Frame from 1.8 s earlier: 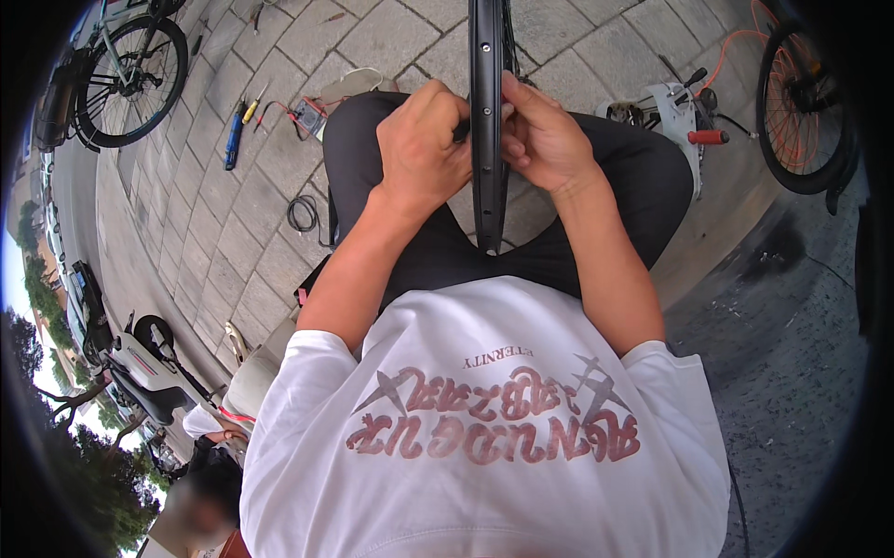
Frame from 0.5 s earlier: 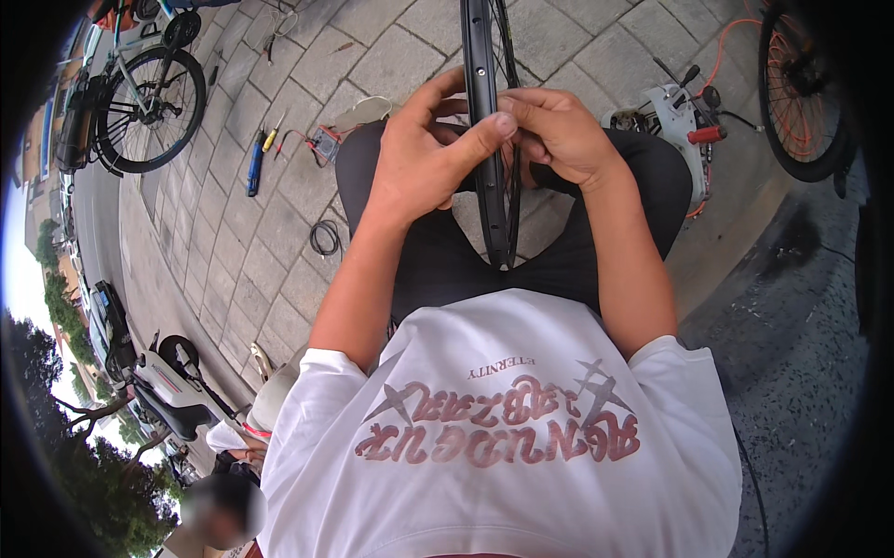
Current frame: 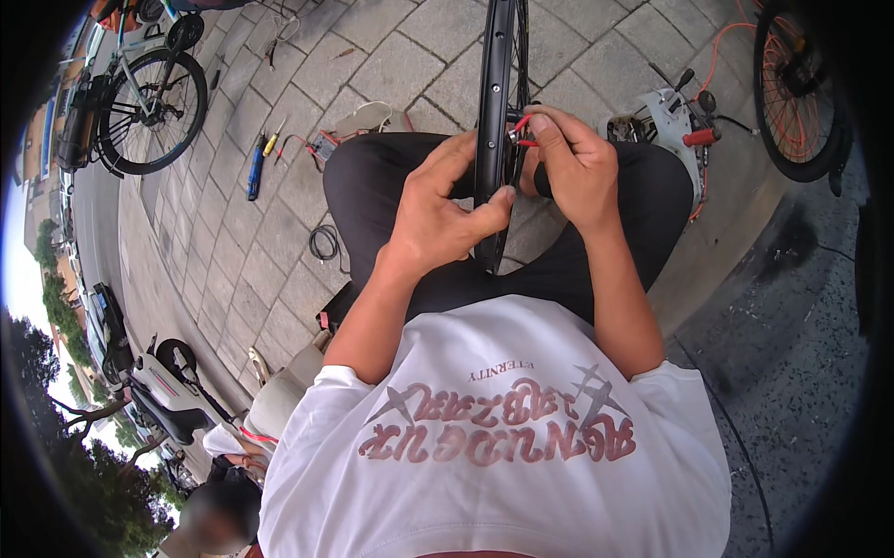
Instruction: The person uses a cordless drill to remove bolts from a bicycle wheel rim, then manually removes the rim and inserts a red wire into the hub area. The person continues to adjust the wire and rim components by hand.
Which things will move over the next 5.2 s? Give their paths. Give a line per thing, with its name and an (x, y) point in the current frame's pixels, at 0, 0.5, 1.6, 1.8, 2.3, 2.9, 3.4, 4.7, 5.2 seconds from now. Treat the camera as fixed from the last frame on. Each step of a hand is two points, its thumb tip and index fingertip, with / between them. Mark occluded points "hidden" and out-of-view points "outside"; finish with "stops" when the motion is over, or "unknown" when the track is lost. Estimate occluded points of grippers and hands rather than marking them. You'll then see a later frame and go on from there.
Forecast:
black spoked bicycle wheel rim: (497, 119) (468, 121) (483, 114) (486, 115) (491, 115) (487, 123) (484, 129) (479, 138) (475, 139)
small red spoke wrench: (522, 131) (482, 131) hidden hidden hidden hidden hidden hidden hidden
left hand: (505, 194)/(497, 140) (483, 192)/(473, 143) (477, 161)/(464, 136) (483, 158)/(466, 142) (478, 168)/(473, 146) (474, 148)/(461, 152) (474, 155)/(458, 153) (477, 161)/(460, 157) (476, 158)/(466, 150)
right hand: (536, 124)/(525, 119) (486, 130)/(468, 124) (477, 126)/(477, 137) (481, 123)/(477, 135) (505, 117)/(475, 130) (505, 119)/(469, 131) (482, 117)/(464, 135) (508, 136)/(469, 136) (488, 122)/(470, 144)

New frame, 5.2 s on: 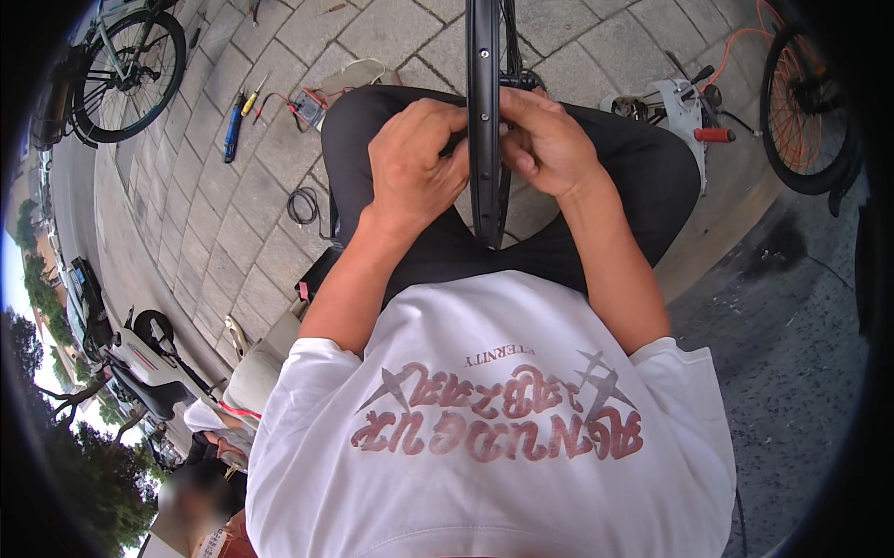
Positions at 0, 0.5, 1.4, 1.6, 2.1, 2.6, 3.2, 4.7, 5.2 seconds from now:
black spoked bicycle wheel rim: (486, 106) (485, 97) (487, 88) (485, 88) (519, 84) (508, 89) (495, 89) (505, 74) (504, 99)
small red spoke wrench: hidden (494, 106) (488, 110) (487, 109) (521, 99) (496, 103) (495, 106) (518, 129) hidden
left hand: (486, 128)/(476, 118) (464, 124)/(459, 104) (411, 35)/(471, 60) (455, 36)/(480, 56) (524, 149)/(513, 117) (509, 156)/(502, 121) (502, 165)/(497, 112) (497, 145)/(479, 131) (487, 140)/(488, 118)
right hand: (502, 89)/(479, 111) (492, 87)/(480, 107) (481, 81)/(482, 100) (484, 80)/(484, 98) (542, 89)/(516, 87) (510, 98)/(488, 89) (521, 101)/(485, 105) (536, 114)/(486, 107) (499, 91)/(471, 95)

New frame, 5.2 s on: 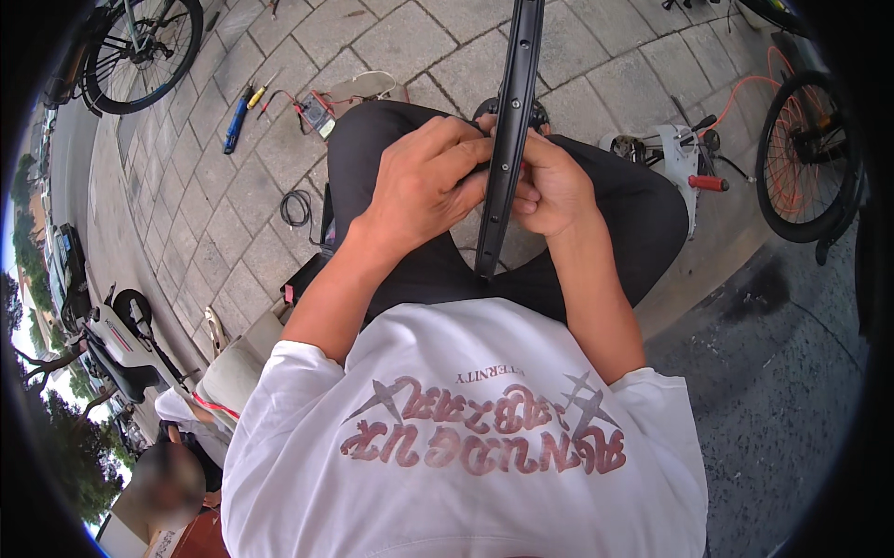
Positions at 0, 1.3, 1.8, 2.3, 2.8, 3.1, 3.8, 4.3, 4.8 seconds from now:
left hand: (490, 171)/(494, 150) (503, 165)/(484, 156) (500, 171)/(493, 157) (498, 163)/(496, 145) (514, 166)/(483, 166) (512, 171)/(488, 167) (511, 163)/(499, 144) (514, 164)/(490, 150) (517, 162)/(480, 153)
right hand: (507, 123)/(479, 123) (522, 124)/(486, 127) (531, 123)/(489, 125) (508, 128)/(502, 142) (544, 134)/(506, 138) (539, 125)/(511, 145) (522, 119)/(501, 141) (504, 124)/(499, 142) (493, 123)/(499, 142)

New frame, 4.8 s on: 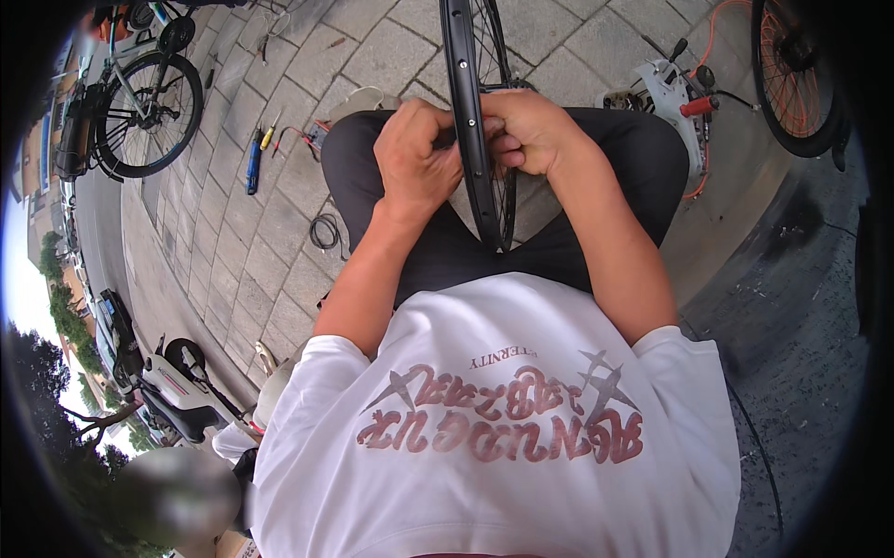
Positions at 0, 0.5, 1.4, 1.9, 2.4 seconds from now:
black spoked bicycle wheel rim: (475, 106) (474, 102) (502, 103) (481, 92) (481, 92)
small red spoke wrench: hidden hidden (515, 151) (517, 103) (505, 110)
left hand: (490, 128)/(453, 129) (481, 128)/(456, 122) (513, 178)/(503, 136) (503, 167)/(490, 113) (494, 168)/(479, 113)
right hand: (461, 101)/(471, 115) (461, 104)/(474, 117) (508, 133)/(490, 133) (526, 82)/(510, 89) (505, 79)/(482, 79)

